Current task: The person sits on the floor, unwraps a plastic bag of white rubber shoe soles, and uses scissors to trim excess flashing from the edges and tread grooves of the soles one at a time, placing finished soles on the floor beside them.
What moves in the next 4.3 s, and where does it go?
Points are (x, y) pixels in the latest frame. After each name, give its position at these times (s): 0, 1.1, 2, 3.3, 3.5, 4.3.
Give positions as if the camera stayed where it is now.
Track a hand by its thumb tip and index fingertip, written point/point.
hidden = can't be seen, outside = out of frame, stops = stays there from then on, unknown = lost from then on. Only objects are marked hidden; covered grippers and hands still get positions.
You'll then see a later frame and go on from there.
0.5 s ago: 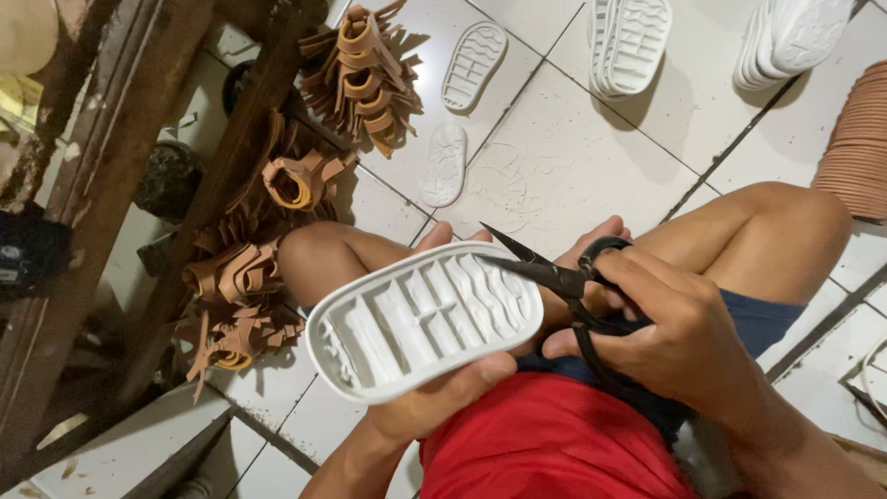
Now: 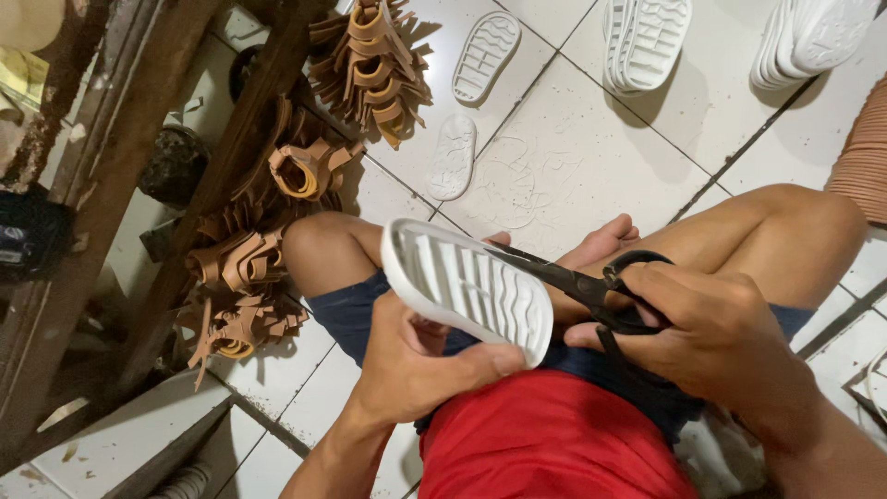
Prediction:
black scissors: (589, 291) (581, 256) (562, 237) (587, 275) (577, 282) (566, 260)
white rubber shoe sole: (468, 291) (502, 255) (643, 29) stops
white rubber shoe sole: (452, 157) (452, 157) (456, 185) (469, 246) (452, 236) (490, 292)
left hand: (510, 362)/(510, 285) (503, 242)/(520, 215) (435, 182)/(429, 166) (418, 234)/(425, 177) (376, 230)/(389, 162) (435, 263)/(468, 208)
right hand: (576, 344)/(619, 309) (544, 300)/(549, 279) (539, 253)/(541, 236) (572, 312)/(580, 281) (566, 341)/(589, 291) (583, 295)/(603, 297)

